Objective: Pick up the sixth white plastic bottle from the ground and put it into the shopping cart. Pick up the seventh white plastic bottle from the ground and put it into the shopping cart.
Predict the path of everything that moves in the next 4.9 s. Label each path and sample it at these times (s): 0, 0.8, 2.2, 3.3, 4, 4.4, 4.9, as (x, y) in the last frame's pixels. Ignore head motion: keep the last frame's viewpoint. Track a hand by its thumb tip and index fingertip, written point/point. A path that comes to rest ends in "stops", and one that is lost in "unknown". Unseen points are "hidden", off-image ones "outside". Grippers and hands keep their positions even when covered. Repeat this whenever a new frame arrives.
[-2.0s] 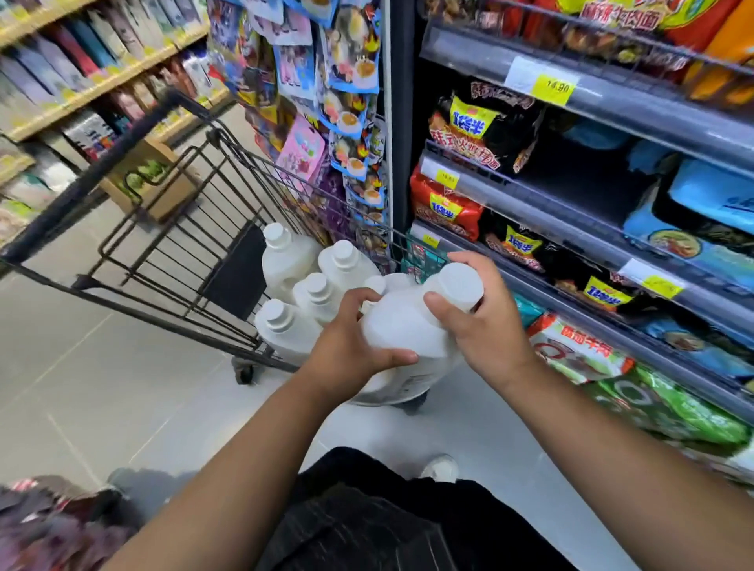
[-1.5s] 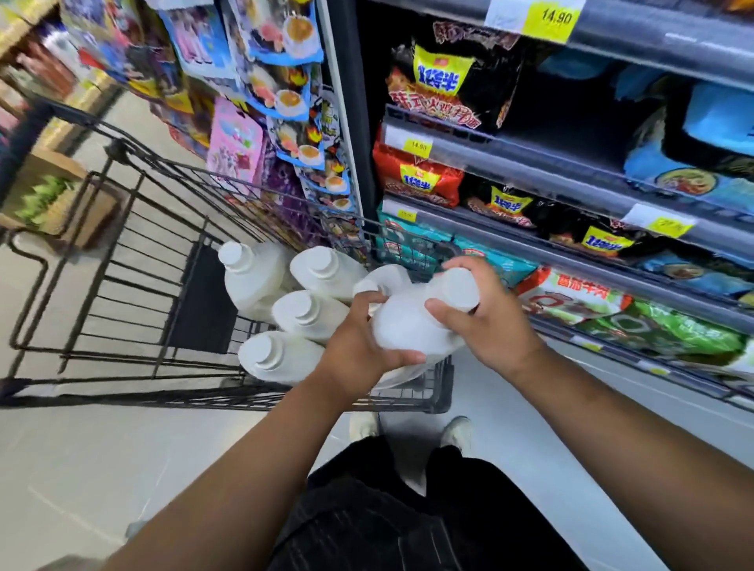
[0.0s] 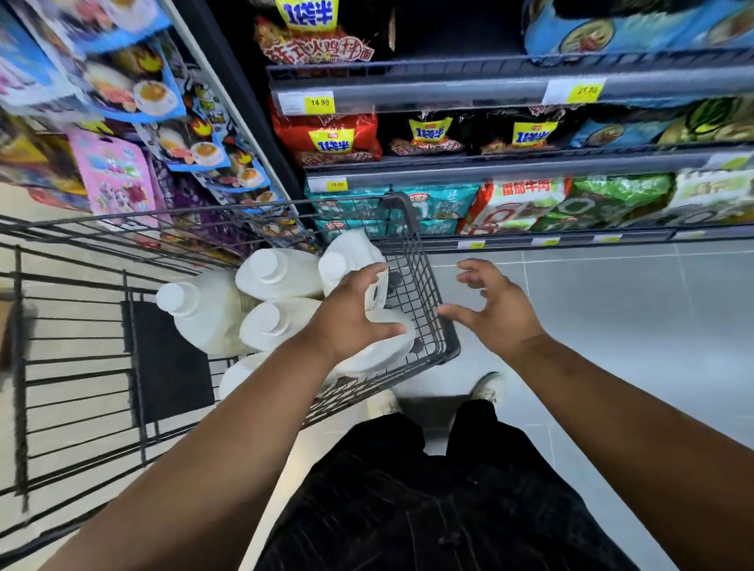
left hand: (408, 330)/(390, 265) outside outside outside outside outside outside
right hand: (440, 309)/(462, 265) outside outside outside outside outside outside

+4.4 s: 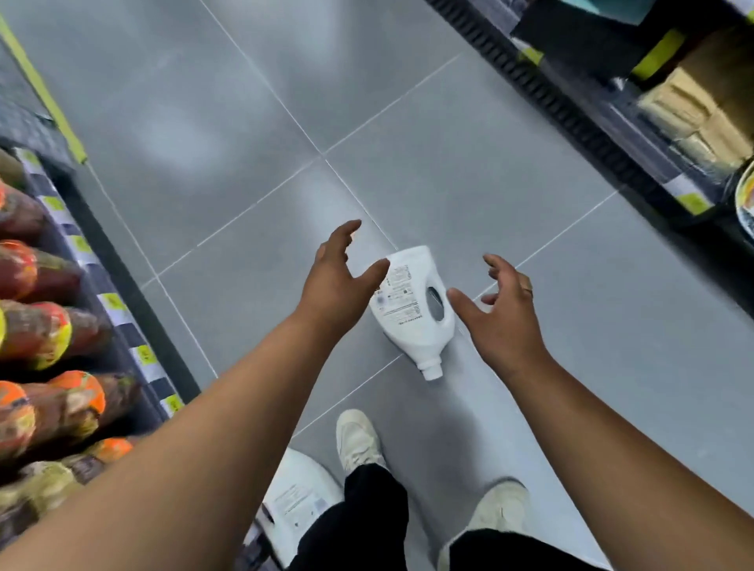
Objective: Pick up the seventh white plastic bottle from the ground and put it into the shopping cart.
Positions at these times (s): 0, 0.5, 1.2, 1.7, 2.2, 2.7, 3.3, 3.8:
white plastic bottle: (413, 307) (412, 307) (415, 307) (445, 257) hidden hidden hidden hidden
left hand: (388, 263)/(363, 222) (403, 285)/(384, 253) (409, 281)/(385, 259) (436, 229)/(397, 199) unknown
right hand: (453, 290)/(485, 257) (422, 307)/(451, 285) (423, 303)/(451, 282) (462, 265)/(504, 223) unknown

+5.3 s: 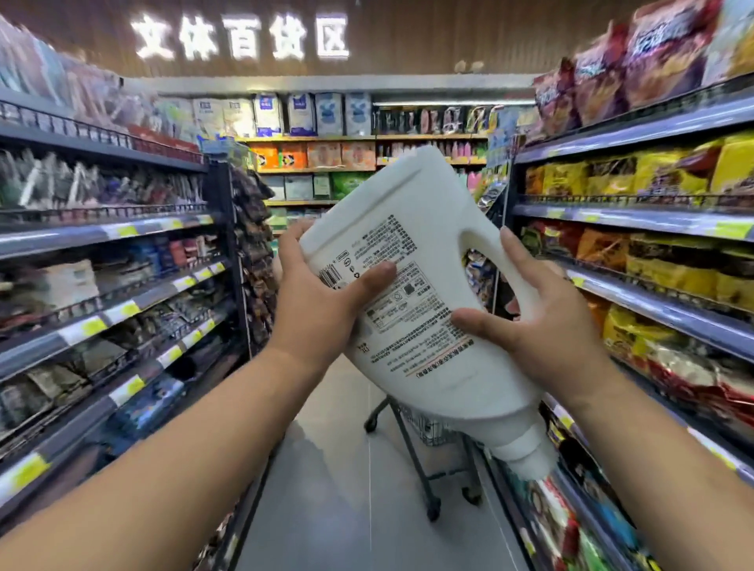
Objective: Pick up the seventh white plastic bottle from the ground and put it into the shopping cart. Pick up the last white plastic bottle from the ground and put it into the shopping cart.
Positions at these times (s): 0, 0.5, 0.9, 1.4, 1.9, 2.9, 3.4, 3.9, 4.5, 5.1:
white plastic bottle: (424, 304) (431, 259) (413, 255) (415, 256) (428, 275) (437, 320) (436, 324) (433, 312) (430, 307) hidden
left hand: (391, 271)/(322, 224) (415, 239)/(381, 220) (403, 241)/(382, 228) (414, 250)/(402, 241) (427, 274)/(418, 268) (438, 325)/(432, 323) (437, 329)/(432, 327) (441, 323)/(442, 317) (463, 333)/(477, 325) (484, 375)/(512, 361)
right hand: (454, 312)/(505, 218) (444, 256)/(468, 216) (420, 257)/(441, 233) (423, 261)/(445, 248) (433, 278)/(452, 275) (440, 327)/(458, 332) (440, 331)/(458, 337) (445, 327)/(466, 330) (475, 336)/(496, 337) (470, 370)/(494, 389)

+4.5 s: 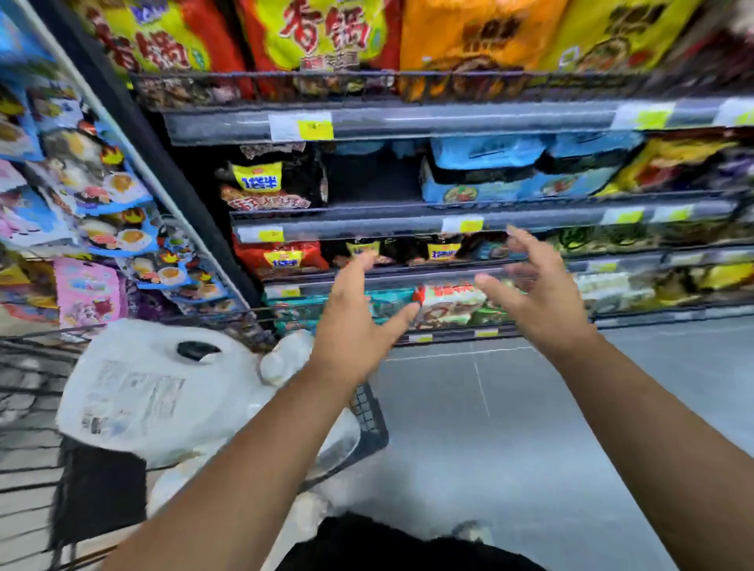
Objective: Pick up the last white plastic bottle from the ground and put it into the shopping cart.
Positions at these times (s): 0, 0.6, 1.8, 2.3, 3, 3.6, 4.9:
left hand: (427, 304)/(390, 251) outside outside outside outside outside outside
right hand: (489, 276)/(518, 225) outside outside outside outside outside outside

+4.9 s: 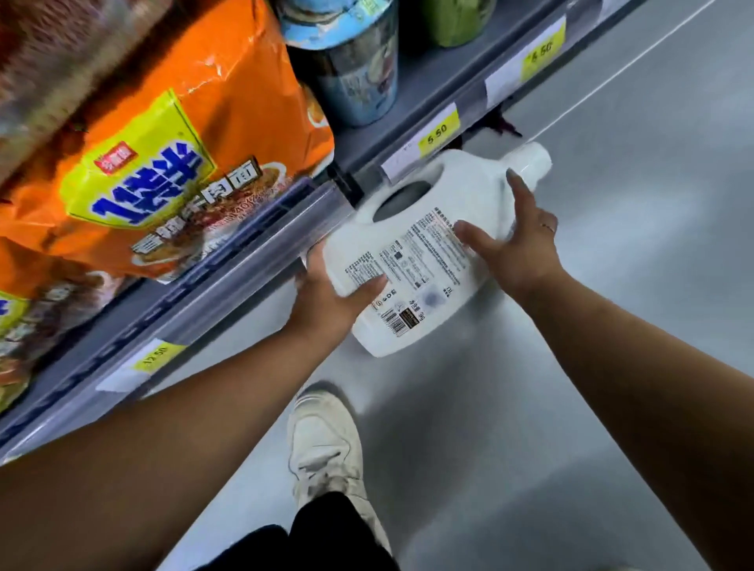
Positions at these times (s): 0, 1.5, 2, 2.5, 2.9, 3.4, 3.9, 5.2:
white plastic bottle: (422, 250) (519, 255) hidden hidden hidden hidden hidden hidden
left hand: (392, 279)/(341, 237) (468, 242)/(433, 192) unknown
right hand: (457, 224)/(508, 171) (602, 217)/(674, 192) unknown

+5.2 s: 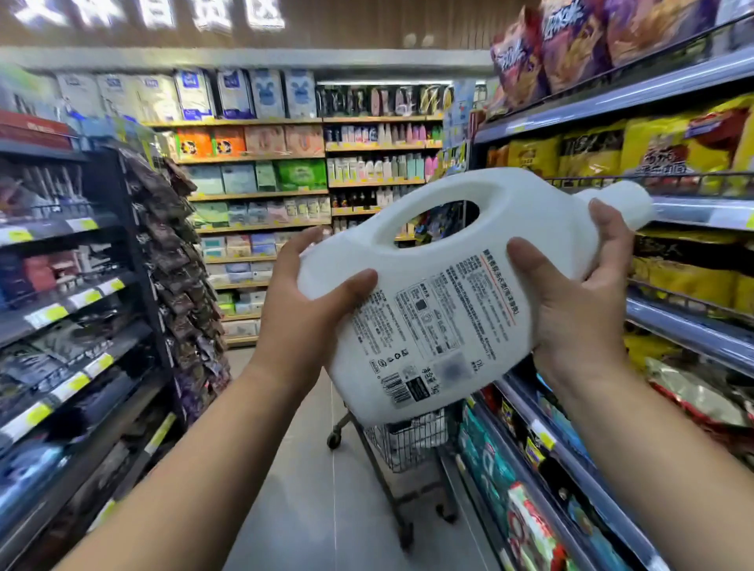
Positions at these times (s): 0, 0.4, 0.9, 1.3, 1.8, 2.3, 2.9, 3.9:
white plastic bottle: (445, 292) (390, 264) (378, 267) (368, 287) (381, 314) (387, 329) (384, 330) (371, 332)
left hand: (370, 278)/(326, 230) (353, 253)/(331, 229) (356, 259)/(340, 247) (352, 278)/(345, 272) (371, 307)/(366, 302) (374, 324)/(372, 320) (371, 327)/(368, 326) (370, 331)/(369, 330)
right hand: (515, 242)/(590, 200) (425, 234)/(462, 215) (396, 246)/(418, 236) (385, 274)/(403, 269) (397, 305)/(415, 304) (399, 321)/(416, 321) (390, 322)/(408, 319) (374, 322)/(391, 316)

